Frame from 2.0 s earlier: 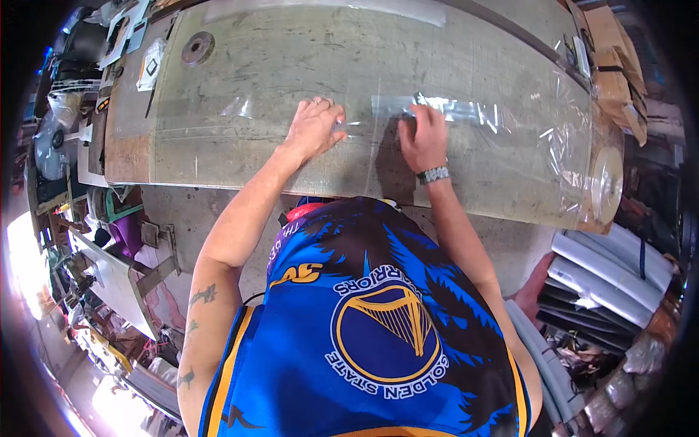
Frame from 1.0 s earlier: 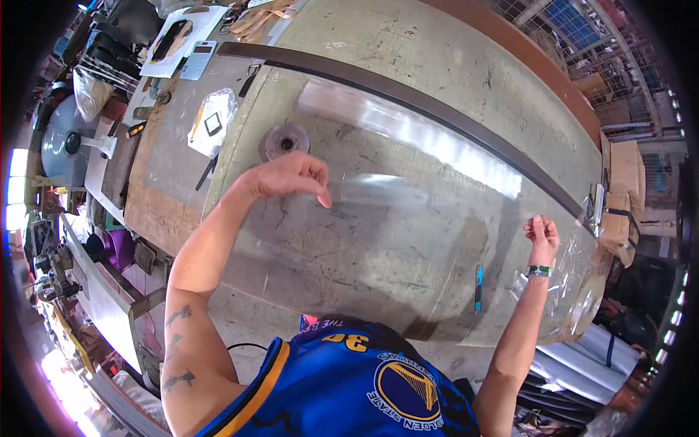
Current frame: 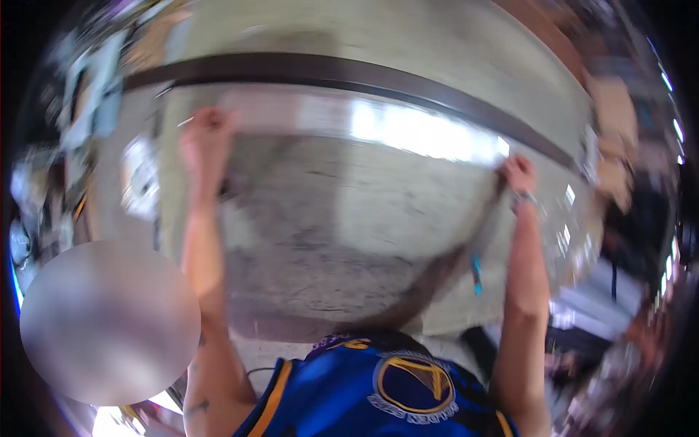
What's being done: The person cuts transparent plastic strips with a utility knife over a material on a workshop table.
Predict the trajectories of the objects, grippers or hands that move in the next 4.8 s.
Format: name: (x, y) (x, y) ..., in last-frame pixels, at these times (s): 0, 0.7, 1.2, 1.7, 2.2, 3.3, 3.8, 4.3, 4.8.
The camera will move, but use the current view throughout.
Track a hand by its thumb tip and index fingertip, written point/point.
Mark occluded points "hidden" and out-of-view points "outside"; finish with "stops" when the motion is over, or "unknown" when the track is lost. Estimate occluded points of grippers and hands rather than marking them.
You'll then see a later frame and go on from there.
blue utility knife: (476, 273) (476, 273) (476, 273) (477, 271) (461, 297) (506, 278) stops
transparent plastic strip: (366, 121) (376, 117) (374, 109) (384, 97) stops
transparent plastic strip: hidden hidden hidden (530, 270) (516, 268) (465, 328) (310, 325) (281, 285) (268, 273)
left hand: (231, 115)/(218, 113) (216, 111)/(211, 104) (216, 108)/(209, 100) (370, 208)/(368, 188) (487, 280)/(492, 264) (372, 354)/(364, 351) (216, 320)/(212, 312) (177, 265)/(159, 258) (177, 261)/(162, 259)
right hand: (507, 159)/(506, 161) (509, 170)/(512, 163) (501, 253)/(507, 244) (478, 292)/(485, 284) (474, 304)/(474, 298) (444, 331)/(447, 315) (419, 304)/(425, 300) (400, 278)/(404, 279) (403, 278)/(408, 278)

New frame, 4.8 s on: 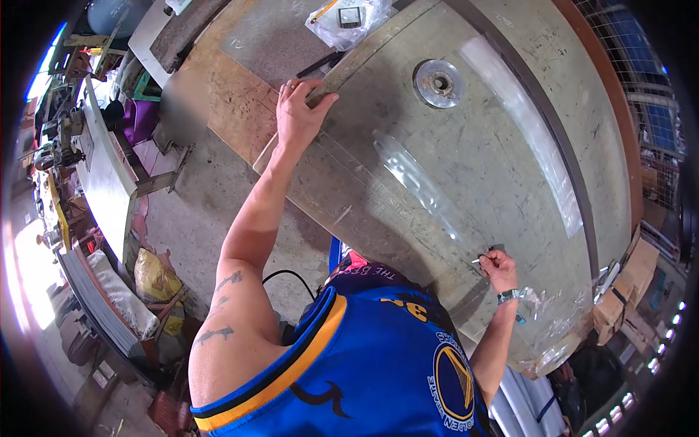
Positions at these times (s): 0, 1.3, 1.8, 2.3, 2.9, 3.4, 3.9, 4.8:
blue utility knife: (520, 319) (520, 319) (520, 319) (520, 319) (520, 319) (518, 318) (515, 348) (497, 302)
transparent plastic strip: (404, 175) (460, 225) (465, 229) (454, 220) (489, 247) (495, 254) (476, 242) (449, 215)
left hand: (334, 97)/(318, 83) (335, 95)/(320, 81) (337, 96)/(319, 82) (389, 109)/(367, 83) (497, 275)/(506, 281) stops
right hand: (481, 258)/(483, 260) (504, 284)/(506, 286) (506, 281)/(511, 284) (504, 280)/(510, 281) (504, 282)/(515, 270) (515, 324)/(522, 321) (518, 342)/(518, 337) (508, 297)/(505, 289)

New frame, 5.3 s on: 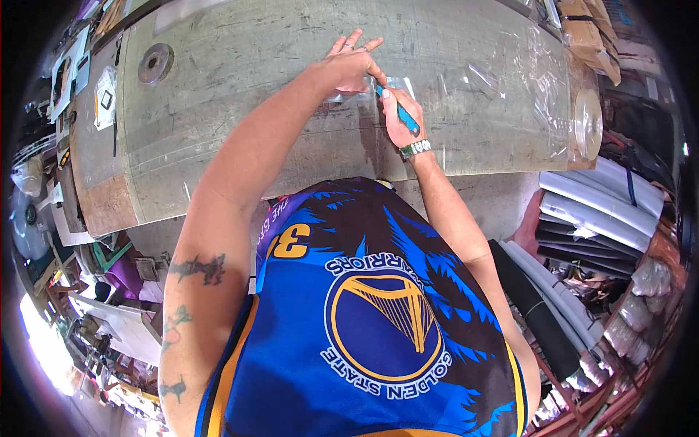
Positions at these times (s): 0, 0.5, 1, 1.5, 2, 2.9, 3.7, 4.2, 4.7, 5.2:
blue utility knife: (400, 111) (398, 124) (429, 74) (426, 84) (426, 84) (426, 84) (426, 84) (422, 82) (410, 113) (459, 107)
transparent plastic strip: (240, 107) (243, 112) (248, 114) (238, 144) (244, 131) outside outside outside stops
transparent plastic strip: hidden hidden (466, 73) (466, 73) (466, 73) (466, 73) (466, 73) (466, 73) (486, 76) (460, 75)
left hand: (359, 90)/(384, 81) (357, 89)/(383, 79) (360, 112)/(384, 87) (355, 134)/(344, 132) (340, 123)/(336, 115) (163, 17)/(157, 22) (154, 24)/(153, 23) outside (444, 74)/(444, 58) (376, 102)/(369, 100)
right hand: (387, 92)/(384, 92) (383, 107)/(385, 110) (434, 84)/(439, 74) (400, 122)/(399, 105) (382, 95)/(379, 95) outside outside (439, 87)/(445, 78) (442, 121)/(442, 110) (483, 106)/(487, 92)

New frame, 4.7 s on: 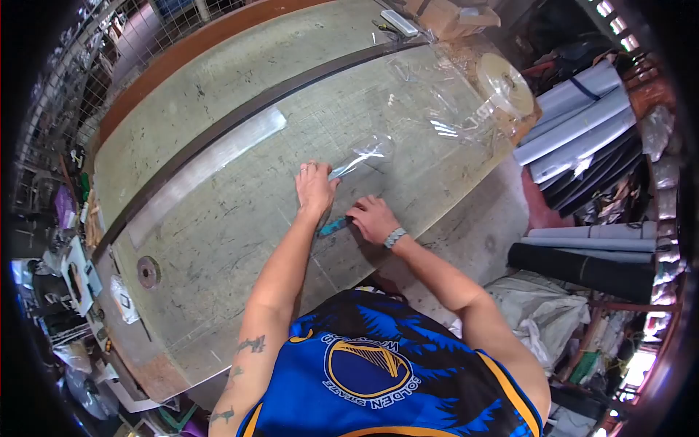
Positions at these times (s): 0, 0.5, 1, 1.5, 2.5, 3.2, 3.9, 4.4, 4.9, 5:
blue utility knife: (339, 224) (369, 193) (385, 185) stops
transparent plastic strip: (366, 156) (342, 177) (289, 279) (247, 290) (219, 322) (198, 310) (192, 311) (210, 297) (218, 283) (220, 280)
left hand: (337, 181)/(327, 169) (295, 245)/(291, 246) (245, 349)/(243, 352) (210, 326)/(182, 302) (187, 354)/(188, 351) (156, 336)/(154, 337) stops
right hand: (357, 220)/(351, 212) (374, 188)/(369, 174) (313, 278)/(299, 267) (286, 274)/(276, 257) (279, 259)/(286, 254) (268, 252)/(273, 251) (271, 251)/(276, 250) (292, 237)/(299, 232) (305, 218)/(313, 211) (305, 218)/(313, 209)

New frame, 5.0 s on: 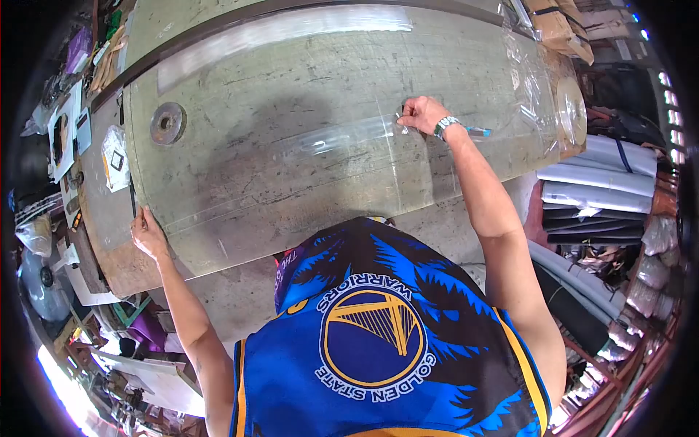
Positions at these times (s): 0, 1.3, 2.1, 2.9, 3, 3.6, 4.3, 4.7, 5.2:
blue utility knife: (476, 131) (476, 131) (476, 131) (475, 123) (475, 123) (478, 122) (473, 127) (496, 149) (464, 173)
transparent plastic strip: (275, 153) (298, 138) (317, 134) (327, 135) (329, 134) (340, 121) (328, 135) (301, 148) (283, 151)
left hand: (146, 207)/(140, 208) (372, 130)/(391, 120) (374, 131)/(392, 119) (375, 131)/(392, 119) (374, 131)/(392, 119) (374, 131)/(393, 120) (376, 128)/(392, 118) (370, 132)/(389, 119) (370, 129)/(389, 118)
right hand: (400, 123)/(409, 118) (398, 123)/(402, 108) (476, 156)/(476, 142) (486, 139)/(487, 125) (488, 135)/(490, 120) (481, 98)/(481, 85) (480, 135)/(479, 126) (484, 146)/(482, 139) (458, 163)/(449, 167)

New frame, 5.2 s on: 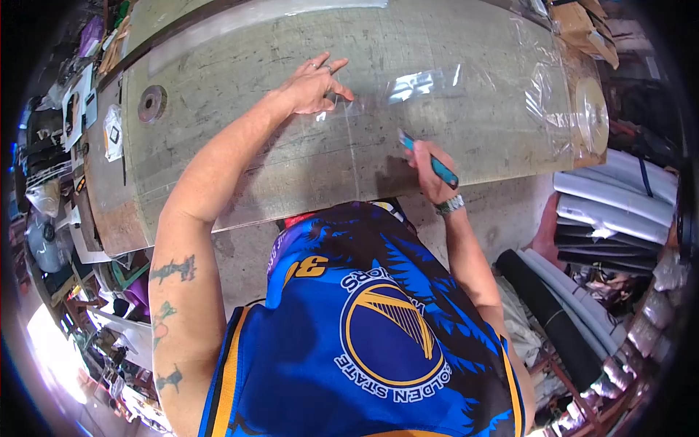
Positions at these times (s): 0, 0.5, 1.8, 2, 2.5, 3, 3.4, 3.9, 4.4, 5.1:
blue utility knife: (430, 161) (368, 127) (404, 122) (403, 63) (397, 91) (409, 102) stops
transparent plastic strip: (235, 129) (232, 131) (229, 131) (238, 140) (251, 166) (223, 155) (270, 92) (241, 12) (242, 21) (264, 11)
left hand: (327, 108)/(350, 96) (326, 108)/(348, 96) (312, 123)/(349, 97) (317, 129)/(353, 101) (323, 145)/(314, 125) (328, 118)/(323, 116) (224, 120)/(228, 120) (154, 52)/(152, 46) (156, 54)/(145, 61) (152, 56)/(151, 61)
right hand: (418, 146)/(412, 153) (350, 112)/(353, 109) (395, 127)/(387, 114) (408, 75)/(409, 60) (406, 110)/(409, 92) (333, 115)/(335, 104) (375, 16)/(377, 20) outside outside outside

